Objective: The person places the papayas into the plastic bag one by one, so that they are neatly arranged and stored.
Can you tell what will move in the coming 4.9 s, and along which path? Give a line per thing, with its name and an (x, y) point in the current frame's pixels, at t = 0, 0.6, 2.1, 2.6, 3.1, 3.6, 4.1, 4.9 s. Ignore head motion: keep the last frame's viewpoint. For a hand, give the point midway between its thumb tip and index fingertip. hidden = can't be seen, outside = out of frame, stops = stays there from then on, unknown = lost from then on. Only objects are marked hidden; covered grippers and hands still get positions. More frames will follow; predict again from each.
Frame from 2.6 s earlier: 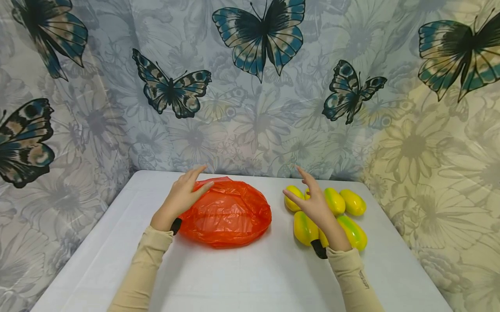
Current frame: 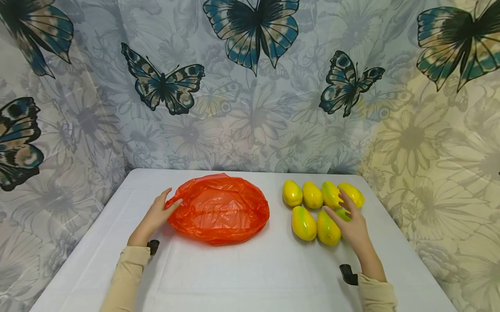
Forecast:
yellow-green papaya: (346, 221) (346, 221) (346, 221) (349, 226) (347, 225) (350, 225) (355, 219) (350, 210)
right hand: (342, 198) (355, 204) (361, 219) (358, 221) (358, 221) (362, 220) (370, 215) (364, 206)

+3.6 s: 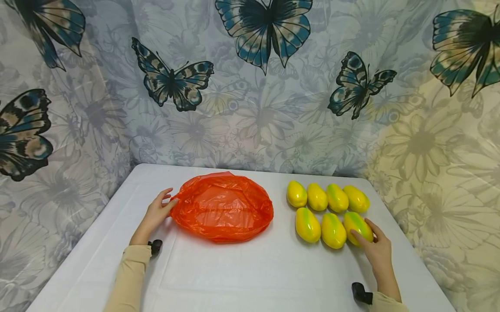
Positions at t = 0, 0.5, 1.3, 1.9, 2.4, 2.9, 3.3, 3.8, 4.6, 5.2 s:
yellow-green papaya: (358, 229) (363, 223) (358, 214) (349, 209) (340, 205) (331, 201) (321, 198) (310, 198) (286, 196) (270, 195)
right hand: (368, 224) (376, 220) (371, 210) (362, 204) (353, 201) (343, 197) (333, 195) (320, 192) (295, 192) (278, 191)

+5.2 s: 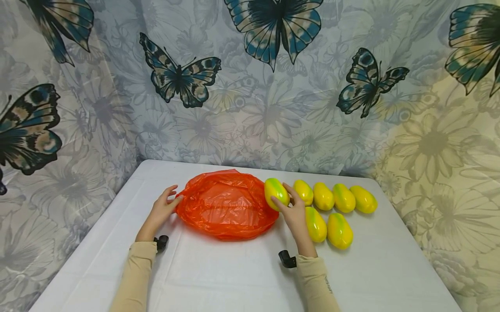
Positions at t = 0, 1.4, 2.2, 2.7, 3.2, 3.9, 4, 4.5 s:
yellow-green papaya: (277, 194) (245, 194) (230, 197) (220, 199) (214, 200) (204, 202) (203, 203) (200, 203)
right hand: (285, 190) (252, 190) (236, 192) (226, 195) (219, 196) (209, 197) (208, 197) (204, 198)

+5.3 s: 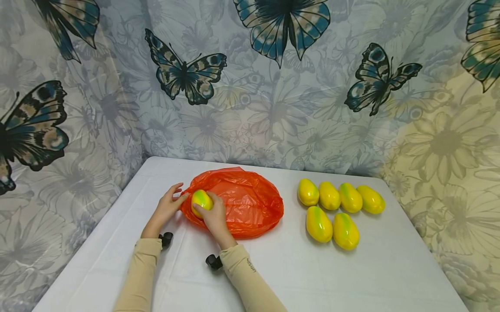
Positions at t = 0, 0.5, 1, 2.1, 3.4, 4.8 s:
right hand: (205, 198) (205, 198) (208, 199) (209, 199) (226, 193) (249, 188)

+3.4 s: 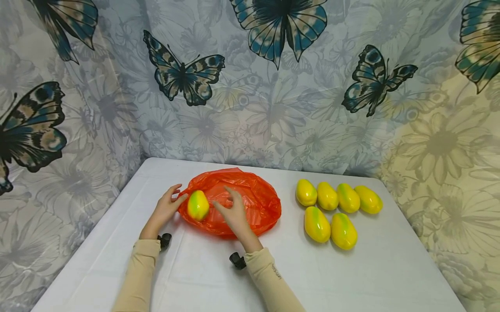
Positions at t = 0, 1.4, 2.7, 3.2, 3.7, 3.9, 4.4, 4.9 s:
right hand: (225, 194) (247, 188) (267, 188) (274, 186) (285, 186) (288, 186) (295, 187) (304, 188)

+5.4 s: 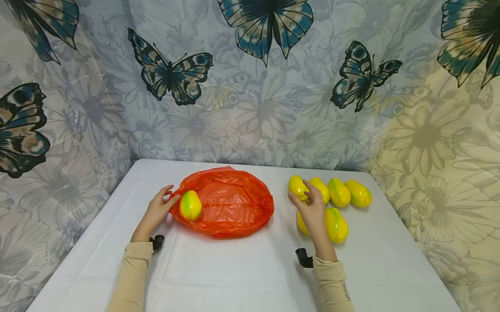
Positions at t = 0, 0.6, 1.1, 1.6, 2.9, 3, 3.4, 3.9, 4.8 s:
right hand: (303, 187) (314, 191) (326, 194) (337, 200) (347, 215) (347, 214) (344, 216) (344, 216) (351, 210)

